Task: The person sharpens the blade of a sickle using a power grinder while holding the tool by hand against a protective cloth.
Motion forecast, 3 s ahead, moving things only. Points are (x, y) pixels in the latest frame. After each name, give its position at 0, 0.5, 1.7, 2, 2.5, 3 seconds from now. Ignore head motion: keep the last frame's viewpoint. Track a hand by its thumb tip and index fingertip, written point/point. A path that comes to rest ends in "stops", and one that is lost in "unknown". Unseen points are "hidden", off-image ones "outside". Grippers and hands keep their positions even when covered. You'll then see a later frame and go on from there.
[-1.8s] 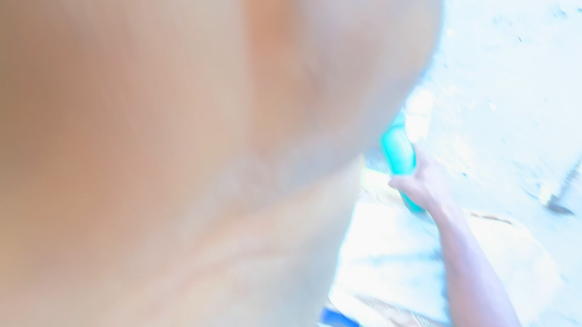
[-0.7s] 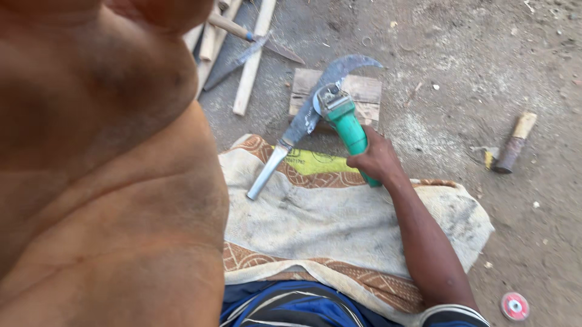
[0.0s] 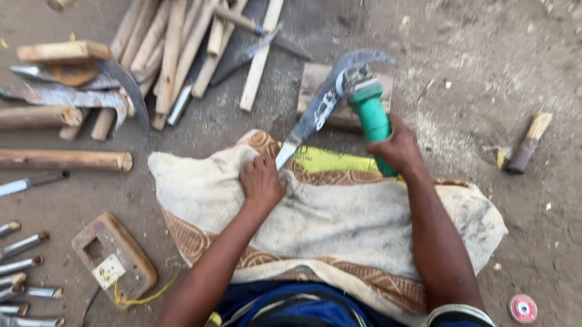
green angle grinder: (371, 114) (365, 117) (360, 106) (361, 116) (355, 123) (352, 118)
sickle with metal handle: (314, 116) (301, 111) (302, 109) (305, 114) (305, 117) (300, 115)
left hand: (280, 177)/(266, 159) (255, 165)/(246, 152) (249, 164)/(254, 151) (255, 167)/(254, 158) (257, 168)/(254, 157) (261, 164)/(252, 153)
right hand: (367, 152)/(381, 120) (366, 154)/(381, 115) (358, 161)/(375, 121) (369, 157)/(383, 119) (368, 157)/(377, 122) (353, 163)/(367, 128)

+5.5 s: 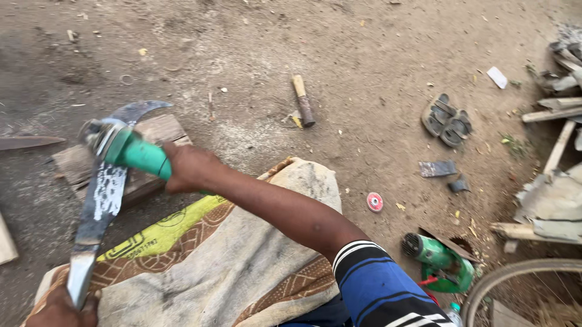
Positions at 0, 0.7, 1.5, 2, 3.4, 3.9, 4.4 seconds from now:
green angle grinder: (135, 153) (136, 179) (132, 199) (130, 180) (163, 174) (163, 157) (157, 152)
sickle with metal handle: hidden (101, 212) (92, 223) (97, 209) (87, 211) (103, 216) (108, 239)
right hand: (180, 191)/(176, 162) (175, 196)/(163, 163) (174, 217)/(157, 184) (172, 213)/(161, 180) (199, 212)/(186, 174) (193, 193)/(179, 153) (192, 191)/(176, 149)

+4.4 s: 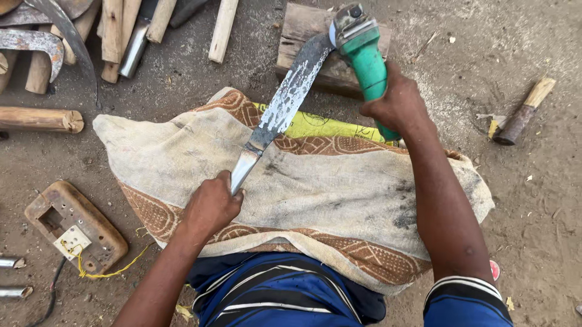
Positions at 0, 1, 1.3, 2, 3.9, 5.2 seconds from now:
green angle grinder: (367, 64) (352, 72) (336, 75) (330, 101) hidden (367, 65)
sickle with metal handle: (286, 102) (258, 82) (255, 79) (251, 86) (299, 126) (296, 123)
left hand: (241, 195)/(227, 187) (189, 163)/(186, 154) (191, 160)/(188, 151) (190, 159)/(188, 150) outside (278, 223)/(277, 224)
right hand: (361, 119)/(381, 73) (353, 121)/(369, 77) (347, 125)/(360, 80) (338, 145)/(345, 100) unknown

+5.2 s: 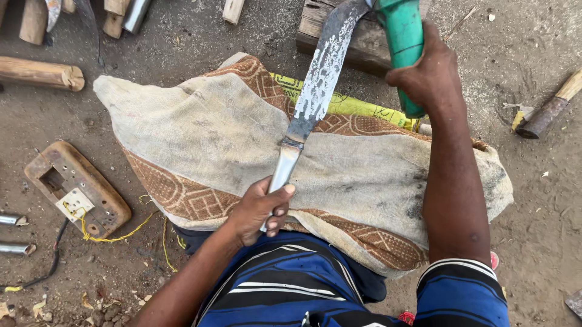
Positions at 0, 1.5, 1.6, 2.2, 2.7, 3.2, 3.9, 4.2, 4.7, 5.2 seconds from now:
green angle grinder: (403, 32) (406, 46) (420, 36) (410, 41) (405, 45) (389, 53) (378, 56) (368, 57) (366, 63) (370, 59)
sickle with metal handle: (318, 89) (325, 101) (328, 96) (325, 98) (317, 95) (299, 96) (268, 58) (267, 57) (268, 54) (270, 52)
left hand: (293, 190)/(289, 192) (322, 208)/(314, 213) (323, 208)/(314, 214) (321, 211)/(311, 216) (300, 206)/(290, 210) (273, 199)/(265, 200) (191, 133)/(175, 118) (185, 127)/(174, 111) (184, 127)/(174, 110) (186, 125)/(178, 107)
right hand: (390, 89)/(426, 30) (395, 93)/(426, 47) (395, 91)/(425, 49) (391, 94)/(421, 48) (390, 91)/(420, 39) (385, 96)/(410, 48) (373, 97)/(392, 46) (370, 106)/(387, 56) (368, 113)/(384, 64) (360, 120)/(379, 69)

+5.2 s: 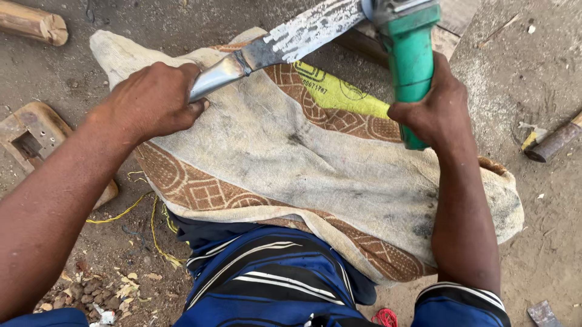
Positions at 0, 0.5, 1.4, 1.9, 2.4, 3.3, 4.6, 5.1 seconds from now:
green angle grinder: (411, 56) (432, 51) (445, 47) (456, 47) (423, 28) (383, 46) (360, 67) (431, 35)
sickle with metal handle: (298, 35) (304, 39) (314, 37) (316, 37) (313, 35) (300, 41) (297, 47) (322, 40)
left hand: (200, 111)/(191, 89) (199, 110)/(192, 90) (202, 101)/(193, 98) (203, 99)/(194, 98) (204, 97)/(196, 99) (209, 94)/(201, 95) (208, 93)/(202, 92) (234, 132)/(211, 119)
right hand: (390, 123)/(417, 68) (400, 115)/(430, 64) (410, 107)/(448, 61) (411, 98)/(446, 53) (402, 94)/(439, 46) (385, 101)/(419, 50) (376, 120)/(401, 71) (403, 90)/(448, 40)

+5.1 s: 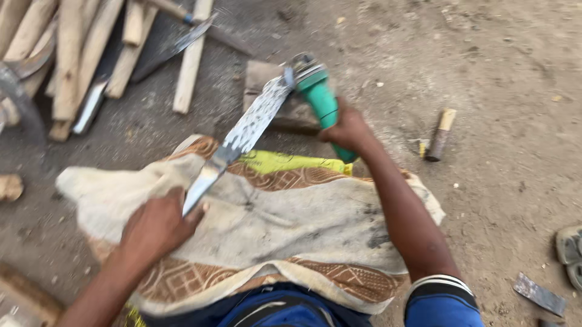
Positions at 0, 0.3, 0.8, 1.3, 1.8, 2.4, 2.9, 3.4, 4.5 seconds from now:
green angle grinder: (320, 102) (328, 102) (320, 104) (325, 106) (338, 98) (333, 99) (334, 102) (328, 110) (341, 107)
sickle with metal handle: (250, 125) (256, 144) (286, 153) (294, 147) (294, 145) (290, 143) (288, 144) (282, 149) (283, 155)
left hand: (202, 213)/(180, 209) (243, 230)/(234, 216) (291, 245)/(282, 258) (314, 235)/(304, 245) (313, 237)/(303, 248) (309, 235)/(298, 247) (307, 237)/(295, 250) (292, 240)/(282, 246) (306, 245)/(295, 258)
right hand: (318, 140)/(333, 101) (321, 139)/(338, 93) (319, 137)/(329, 91) (335, 144)/(342, 99) (339, 140)/(350, 96) (336, 141)/(347, 98) (335, 143)/(346, 101) (336, 144)/(343, 101) (333, 140)/(347, 109)

